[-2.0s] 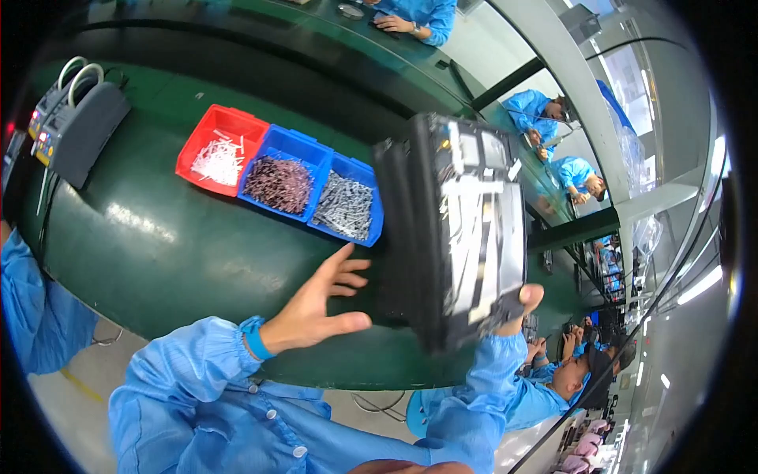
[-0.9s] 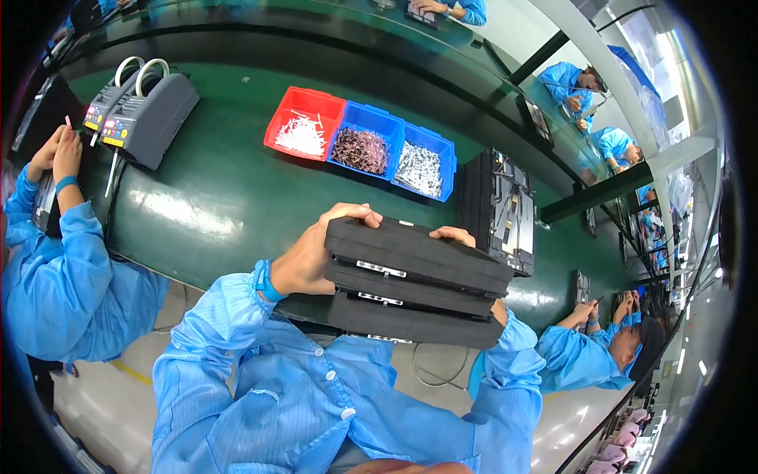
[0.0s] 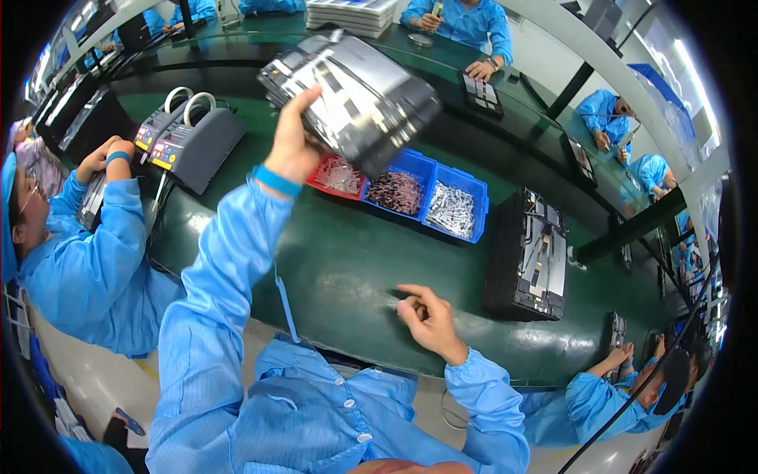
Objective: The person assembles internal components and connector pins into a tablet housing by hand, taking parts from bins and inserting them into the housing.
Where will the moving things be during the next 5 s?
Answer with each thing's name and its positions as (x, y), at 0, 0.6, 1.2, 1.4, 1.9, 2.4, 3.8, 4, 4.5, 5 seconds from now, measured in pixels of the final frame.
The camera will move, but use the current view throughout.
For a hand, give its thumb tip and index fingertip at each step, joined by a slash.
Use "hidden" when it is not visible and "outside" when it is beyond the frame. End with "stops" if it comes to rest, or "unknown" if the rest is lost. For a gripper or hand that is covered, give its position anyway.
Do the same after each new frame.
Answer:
short stack of three tablet housings: (349, 101) (340, 86) (350, 92) stops
small dark flex strip with pink backing: hidden hidden hidden hidden hidden (376, 186) (411, 263) stops
left hand: (314, 89)/(329, 90) (303, 78)/(297, 96) (279, 123)/(285, 121) (279, 142)/(282, 140) (364, 198)/(367, 189) (371, 190)/(367, 186) (404, 265)/(408, 258) stops
right hand: (404, 303)/(405, 286) (388, 307)/(391, 294) (394, 311)/(396, 302) (391, 296)/(392, 295) (382, 288)/(383, 287) (379, 286)/(380, 285) (411, 269)/(414, 263) (412, 269)/(415, 262) (411, 274)/(414, 268) (411, 273)/(416, 268)

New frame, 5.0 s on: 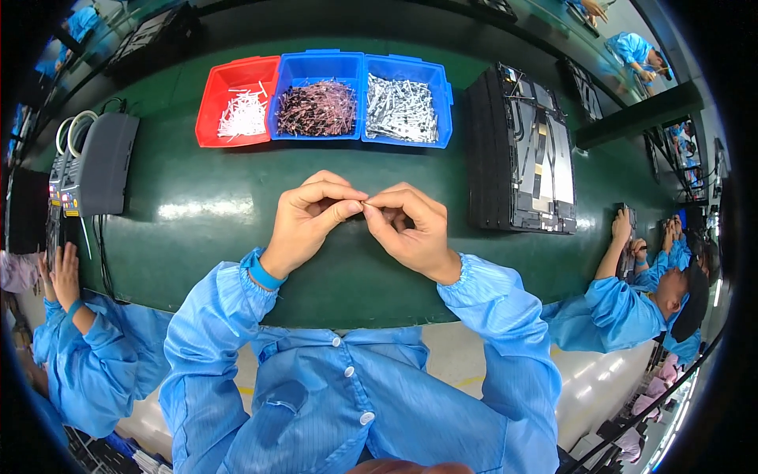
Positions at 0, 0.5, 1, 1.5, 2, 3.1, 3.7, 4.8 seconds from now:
black tablet housing with silver interior: (583, 90) (583, 90) (583, 90) (583, 90) (564, 78) (547, 192) (365, 277) (362, 277)
small dark flex strip with pink backing: (364, 203) (366, 200) (367, 189) (369, 188) (369, 189) (281, 140) (328, 242) (330, 251)
left hand: (355, 208)/(362, 197) (350, 202)/(354, 194) (343, 189)/(342, 183) (349, 191)/(347, 186) (351, 192)/(349, 187) (268, 149)/(266, 141) (309, 252)/(309, 244) (320, 254)/(319, 245)
right hand: (367, 211)/(372, 204) (375, 208)/(379, 203) (387, 198)/(391, 193) (611, 99)/(602, 94) (573, 94)/(568, 97) (634, 250)/(629, 227) (396, 366)/(385, 352) (342, 267)/(338, 239)

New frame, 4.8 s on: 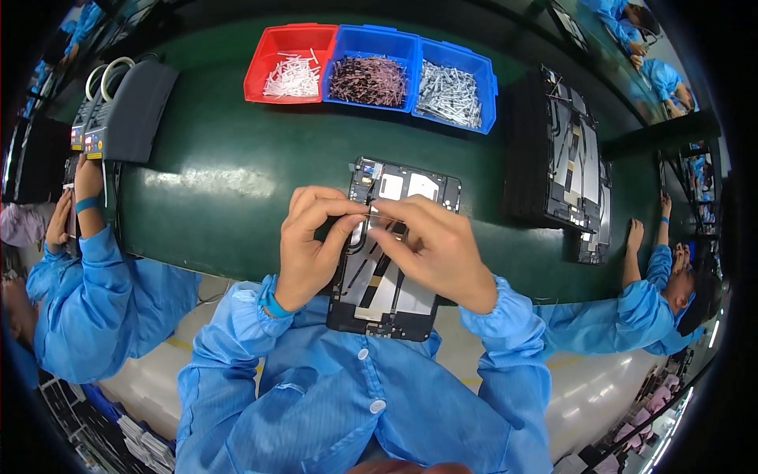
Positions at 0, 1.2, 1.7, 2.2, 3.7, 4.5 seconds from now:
small dark flex strip with pink backing: (371, 216) (351, 206) (347, 204) (347, 207) hidden hidden
left hand: (358, 218)/(359, 209) (343, 204)/(338, 204) (339, 206)/(334, 206) (334, 204)/(332, 205) (354, 200)/(342, 198) (352, 178)/(348, 183)
right hand: (381, 232)/(382, 203) (363, 215)/(370, 211) (360, 218)/(369, 215) (363, 220)/(369, 218) (451, 100)/(454, 95) (436, 108)/(434, 115)

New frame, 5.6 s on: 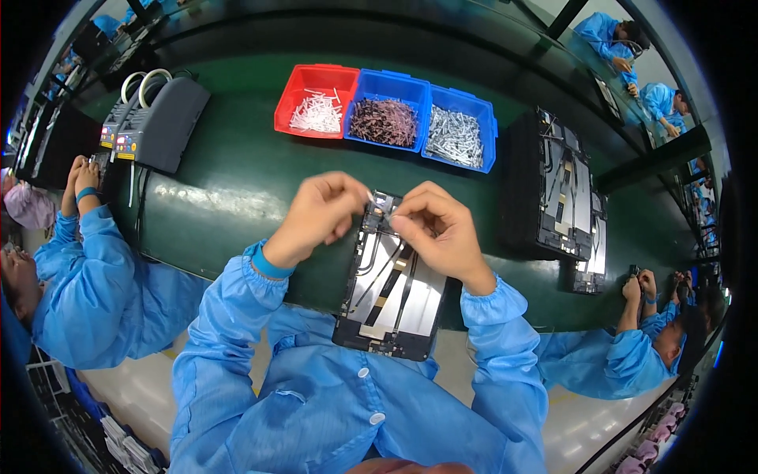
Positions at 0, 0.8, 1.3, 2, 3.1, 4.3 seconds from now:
black tablet housing with silver interior: (397, 277) (400, 276) (372, 227) (367, 192) (370, 200) (385, 214)
small silver metal strip: (386, 217) (438, 235) (466, 216) (390, 250) (391, 260) (407, 255)
left hand: (358, 189)/(360, 194) (364, 268)/(358, 240) (367, 253)/(366, 240) (361, 237)/(348, 197) (367, 240)/(351, 199) (381, 249)/(365, 200)
right hand: (397, 222)/(398, 218) (437, 238)/(436, 240) (473, 214)/(469, 218) (393, 253)/(400, 252) (392, 268)/(403, 265) (402, 284)/(413, 235)

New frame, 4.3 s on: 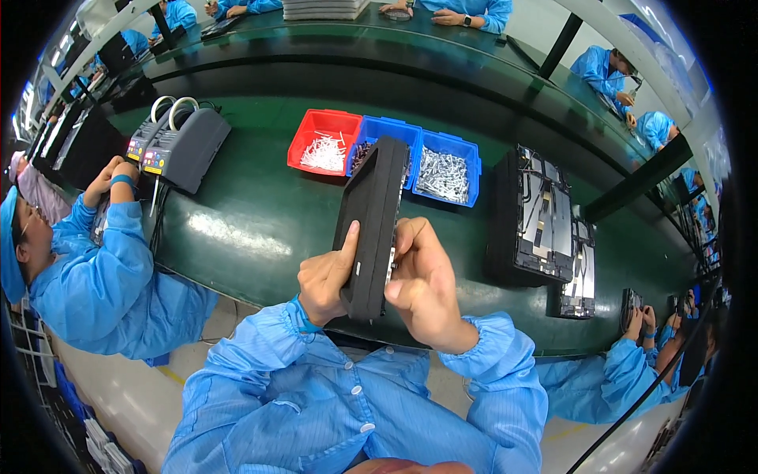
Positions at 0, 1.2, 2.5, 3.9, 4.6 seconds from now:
tall stack of tablet housings: (534, 216) (538, 218) (310, 278) (224, 153) (224, 153)
black tablet housing with silver interior: (374, 229) (551, 206) (293, 255) (212, 143) (212, 143)
black tablet housing with silver interior: (578, 270) (578, 270) (578, 270) (578, 270) (467, 290)
left hand: (375, 268)/(361, 223) (537, 243)/(517, 204) (223, 288)/(247, 282) (212, 250)/(201, 239) (377, 186)/(378, 173)
right hand: (387, 287)/(396, 246) (580, 235)/(579, 226) (381, 326)/(364, 307) (553, 213)/(556, 207) (494, 286)/(511, 285)

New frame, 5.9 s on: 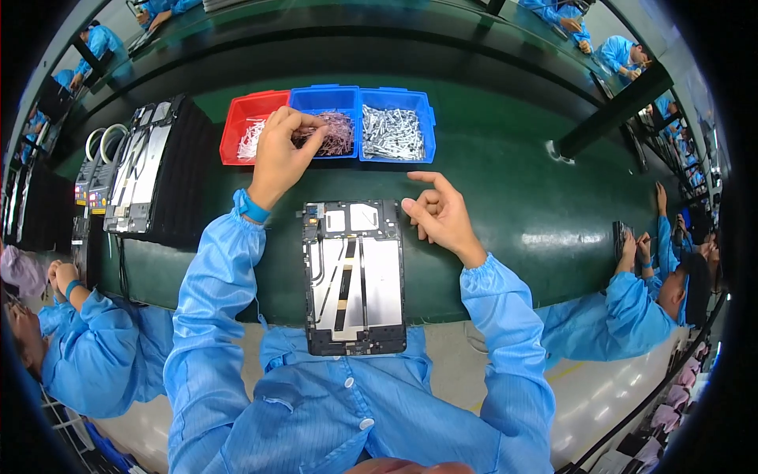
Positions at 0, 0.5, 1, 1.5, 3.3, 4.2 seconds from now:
small dark flex strip with pink backing: hidden (309, 125) (319, 230) (363, 242) (321, 246) (319, 247)
left hand: (322, 131)/(317, 126) (298, 137)/(298, 129) (308, 234)/(308, 226) (347, 252)/(344, 242) (314, 249)/(310, 249) (313, 249)/(307, 250)
right hand: (404, 202)/(410, 179) (406, 206)/(410, 185) (394, 202)/(404, 179) (381, 214)/(402, 206) (333, 254)/(335, 251) (328, 255)/(336, 253)

